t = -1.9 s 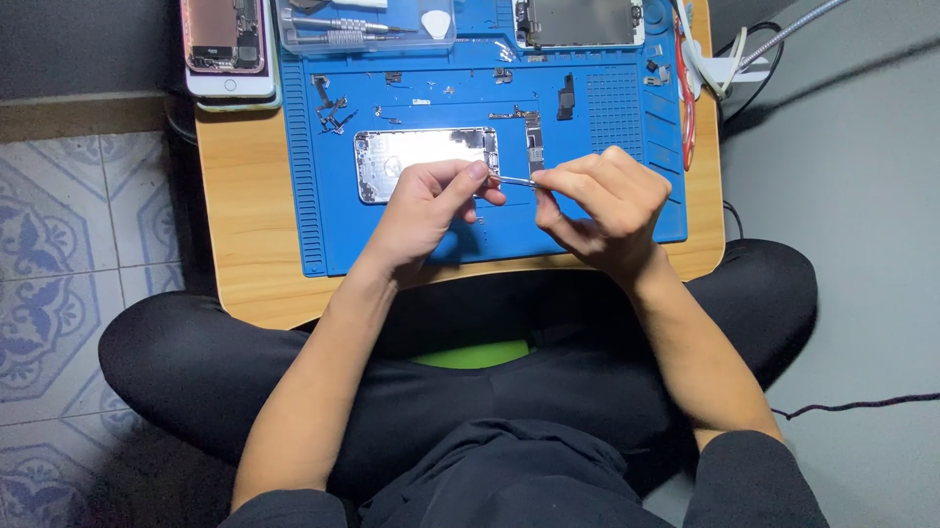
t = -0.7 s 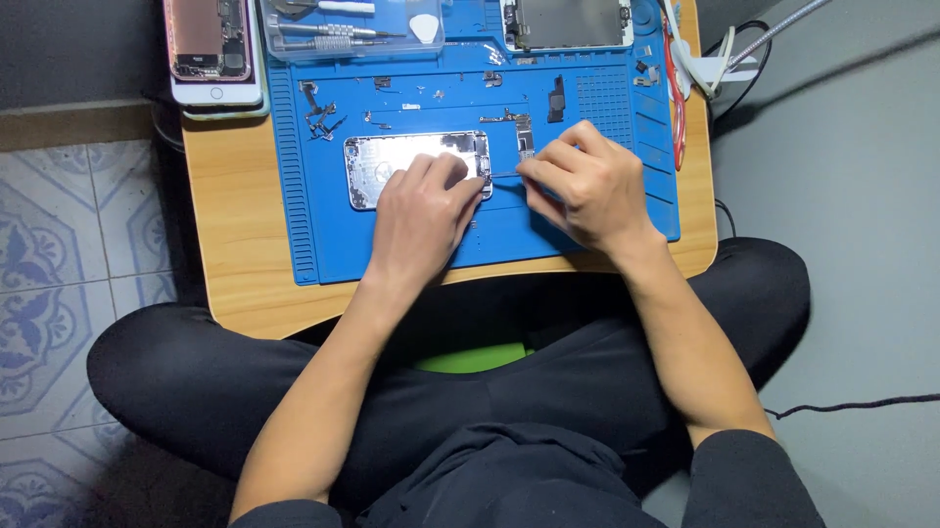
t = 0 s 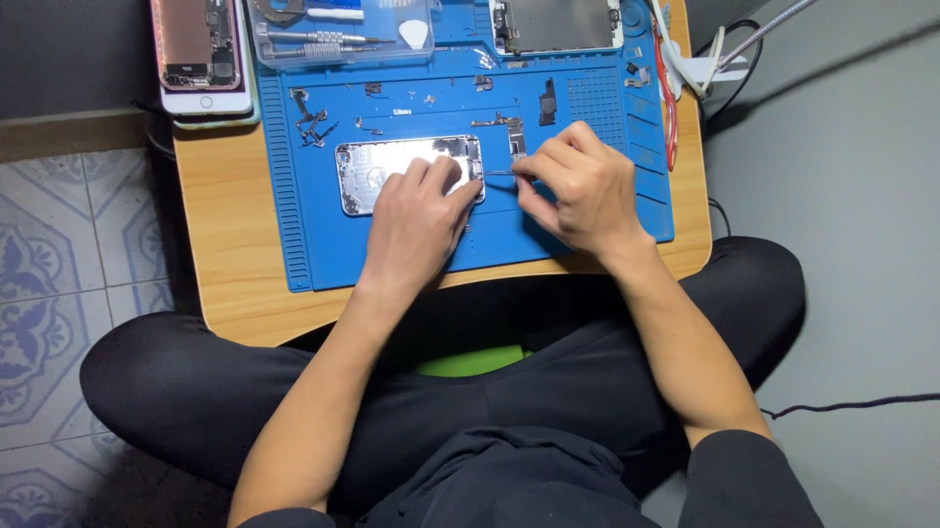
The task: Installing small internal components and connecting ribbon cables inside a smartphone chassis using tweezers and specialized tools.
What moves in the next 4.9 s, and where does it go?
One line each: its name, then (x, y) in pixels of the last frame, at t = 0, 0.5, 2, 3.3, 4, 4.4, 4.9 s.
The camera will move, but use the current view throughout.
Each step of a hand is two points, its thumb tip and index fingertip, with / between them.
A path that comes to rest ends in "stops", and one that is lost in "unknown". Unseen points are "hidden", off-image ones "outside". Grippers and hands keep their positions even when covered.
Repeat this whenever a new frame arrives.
metal tweezers: (507, 173) (506, 172) (584, 125) (479, 217) (431, 229) (431, 231) (518, 187)
tiny metal bracket: hidden hidden hidden hidden (397, 242) (397, 242) (457, 184)
left hand: (466, 194)/(475, 186) (465, 192)/(475, 184) (464, 195)/(472, 180) (372, 147)/(385, 134) (384, 151)/(395, 138) (392, 155)/(400, 143) (430, 177)/(433, 174)
right hand: (519, 167)/(520, 172) (518, 167)/(521, 172) (569, 153)/(610, 75) (441, 219)/(442, 216) (407, 232)/(408, 234) (408, 233)/(408, 235) (472, 173)/(471, 181)

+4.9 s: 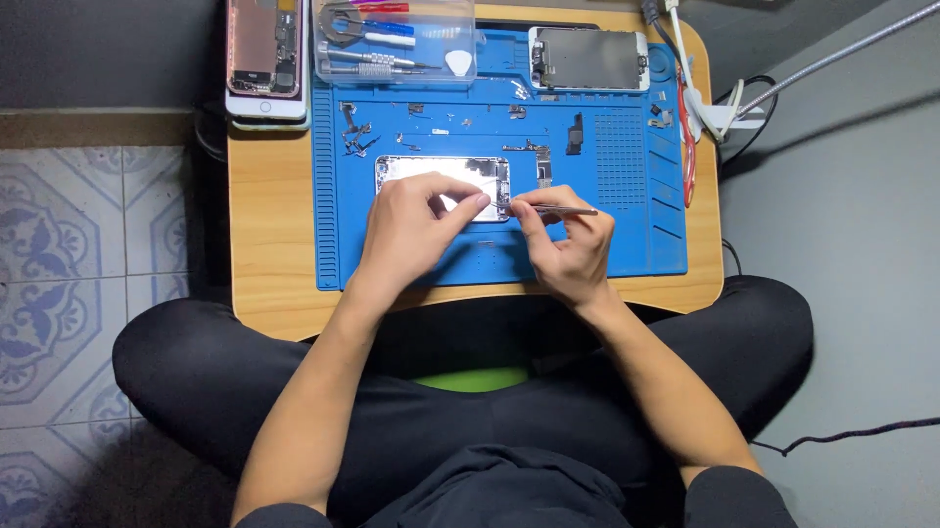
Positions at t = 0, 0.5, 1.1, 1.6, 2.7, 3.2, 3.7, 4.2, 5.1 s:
metal tweezers: (555, 211) (553, 211) (591, 199) (588, 207) (568, 238) (570, 236) (574, 236) (575, 220) (593, 204)
tiny metal bracket: (499, 205) (496, 204) (524, 183) (520, 170) (501, 191) (502, 191) (503, 193) (502, 201) (518, 200)
left hand: (474, 198)/(475, 196) (486, 201)/(486, 196) (488, 200)/(490, 184) (485, 196)/(489, 177) (498, 201)/(504, 179) (499, 202)/(503, 176) (500, 204)/(503, 181) (504, 206)/(510, 191) (493, 200)/(495, 192)
right hand: (514, 196)/(512, 204) (515, 197)/(513, 202) (544, 184)/(542, 182) (545, 192)/(544, 181) (535, 217)/(534, 213) (537, 215)/(534, 215) (538, 214)/(536, 217) (538, 211)/(540, 209) (562, 197)/(553, 201)

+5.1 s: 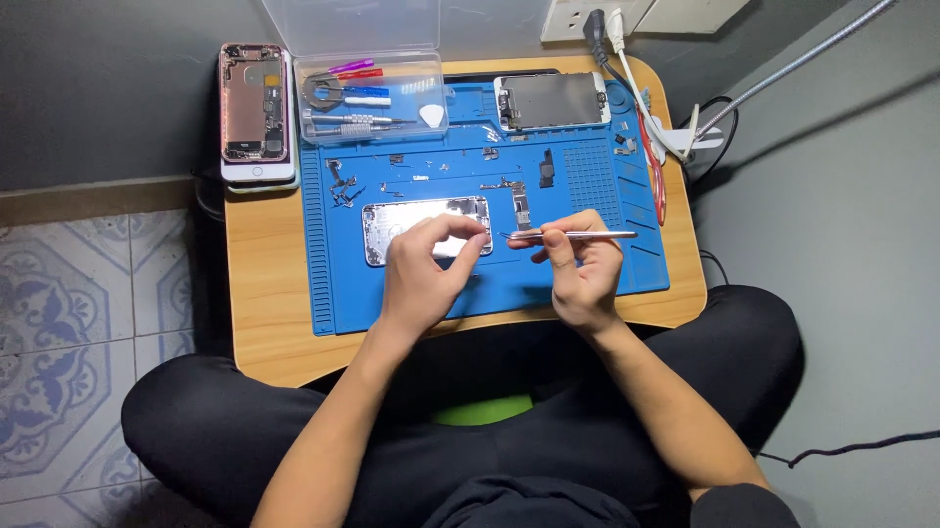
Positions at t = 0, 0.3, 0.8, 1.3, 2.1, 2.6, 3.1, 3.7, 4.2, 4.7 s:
metal tweezers: (576, 235) (563, 251) (539, 252) (536, 250) (537, 249) (536, 248) (531, 252) stops
right hand: (545, 230)/(538, 235) (533, 238)/(528, 243) (512, 242)/(508, 248) (510, 243)/(508, 248) stops

